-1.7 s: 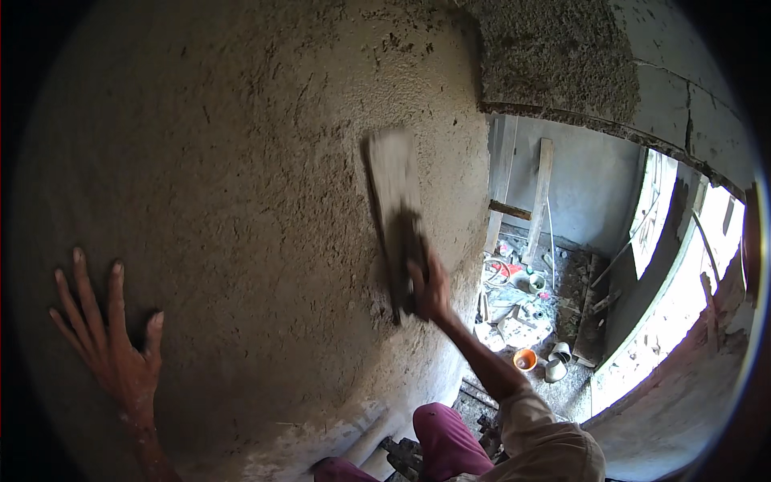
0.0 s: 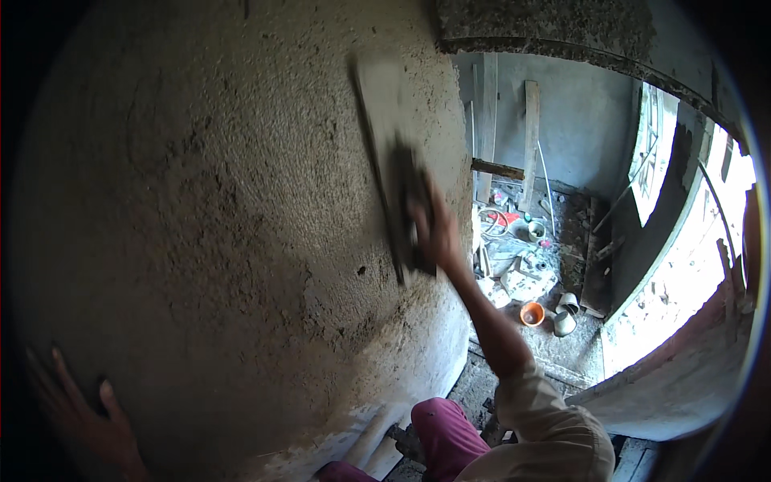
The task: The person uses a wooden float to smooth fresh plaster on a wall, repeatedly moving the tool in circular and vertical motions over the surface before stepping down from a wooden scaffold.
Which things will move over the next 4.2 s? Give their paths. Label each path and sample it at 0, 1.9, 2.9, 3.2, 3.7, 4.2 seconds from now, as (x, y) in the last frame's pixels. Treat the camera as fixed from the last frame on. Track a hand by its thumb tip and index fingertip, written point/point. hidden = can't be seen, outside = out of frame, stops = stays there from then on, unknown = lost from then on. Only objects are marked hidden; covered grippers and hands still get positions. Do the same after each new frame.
wooden plastering float: (393, 169) (441, 95) (431, 268) (360, 322) (330, 79) (408, 278)
right hand: (414, 205)/(425, 171) (452, 94)/(464, 67) (441, 263)/(458, 250) (363, 359)/(380, 332) (318, 15)/outside (414, 302)/(431, 279)

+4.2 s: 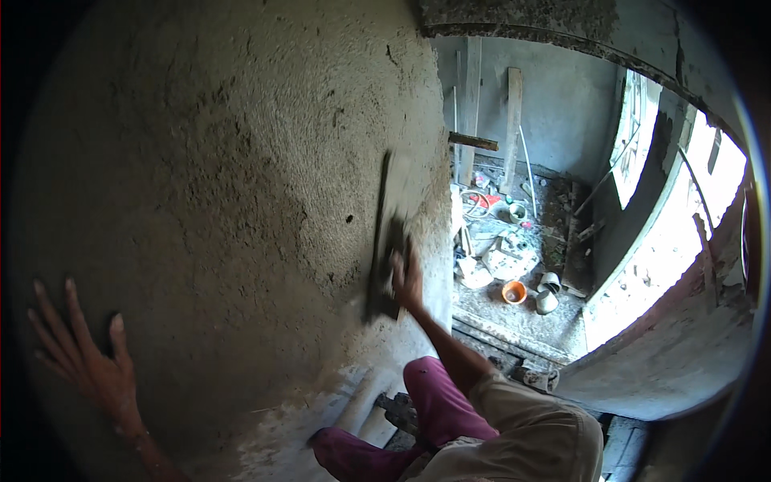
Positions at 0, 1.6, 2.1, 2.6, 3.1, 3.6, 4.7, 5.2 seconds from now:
wooden plastering float: (389, 237) (343, 170) (367, 127) (411, 120) (344, 235) (388, 277) outside outside
right hand: (395, 259)/(410, 238) (359, 208)/(374, 169) (382, 145)/(400, 112) (415, 140)/(431, 112) (355, 272)/(372, 243) (402, 281)/(422, 267) outside outside

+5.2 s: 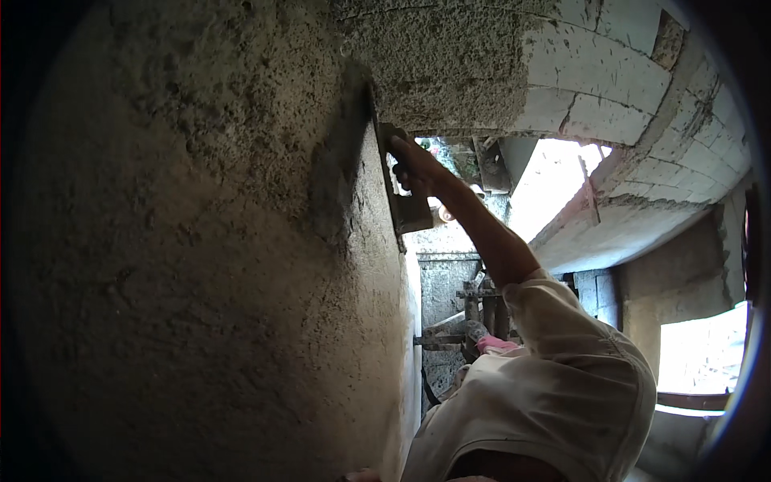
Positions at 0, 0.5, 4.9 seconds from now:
wooden plastering float: (392, 169) (406, 180) (374, 155)
left hand: (360, 449)/(323, 477) (348, 459)/outside unknown
right hand: (398, 139)/(392, 142) (408, 160)/(406, 153) (395, 173)/(396, 161)

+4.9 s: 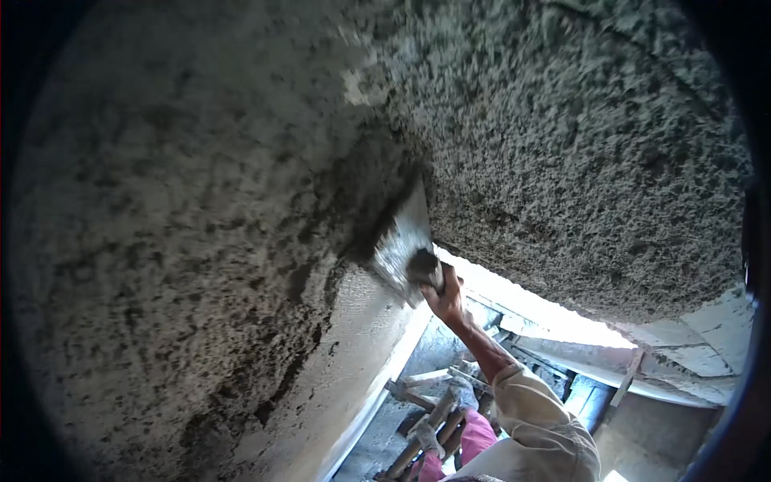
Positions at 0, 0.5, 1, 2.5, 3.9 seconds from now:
wooden plastering float: (406, 245) (406, 247) (409, 251) (335, 357) (369, 347)
right hand: (420, 287)/(432, 266) (420, 293)/(438, 265) (421, 295)/(437, 271) (350, 384)/(365, 364) (379, 358)/(392, 344)

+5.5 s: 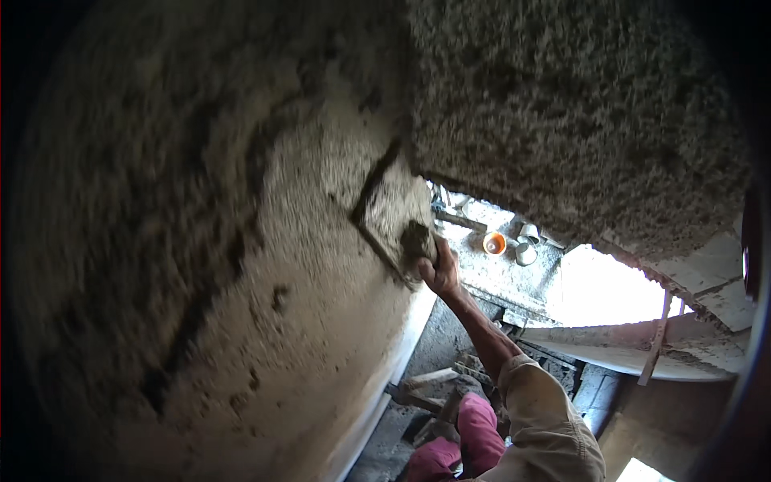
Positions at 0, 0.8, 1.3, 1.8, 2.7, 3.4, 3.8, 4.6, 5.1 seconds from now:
wooden plastering float: (399, 219) (362, 121) (329, 61) (346, 89) (374, 360) (334, 320) (305, 361) (287, 372) (313, 301)
right hand: (415, 258)/(427, 232) (388, 208)/(411, 173) (372, 175)/(405, 144) (370, 162)/(403, 149) (381, 352)/(371, 366) (334, 342)/(329, 350) (318, 352)/(315, 358) (292, 349)/(293, 359) (327, 264)/(311, 295)

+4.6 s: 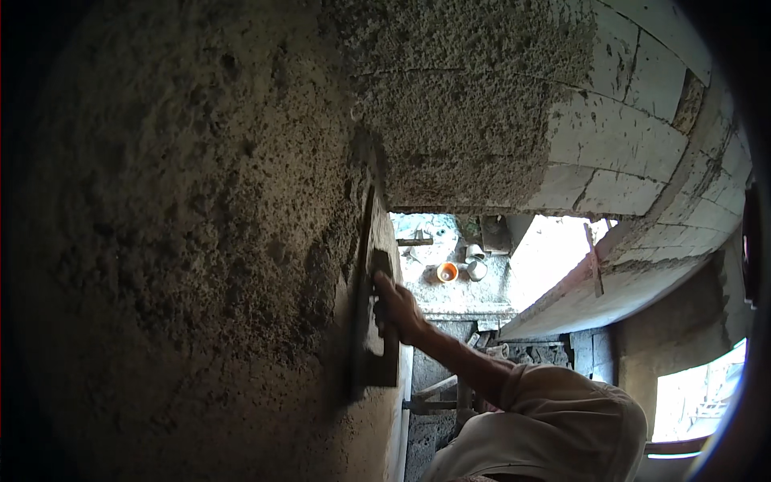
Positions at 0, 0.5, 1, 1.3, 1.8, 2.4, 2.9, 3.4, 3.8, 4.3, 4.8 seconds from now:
wooden plastering float: (375, 295) (382, 253) (390, 268) (389, 269) (397, 251) (589, 380) (552, 321) (567, 351) (581, 417) (536, 352) (458, 286)
left hand: (319, 457)/(283, 475) (323, 458)/(287, 475) (322, 478)/outside outside outside outside outside outside (445, 467)/(451, 470) (464, 433)/(448, 427) outside
right hand: (381, 271)/(372, 295) (389, 230)/(377, 256) (392, 240)/(384, 266) (389, 229)/(383, 258) (395, 215)/(390, 243) (577, 383)/(580, 377) (553, 315)/(550, 320) (565, 351)/(568, 345) (581, 417)/(588, 403) (543, 364)/(549, 347) (482, 319)/(482, 305)

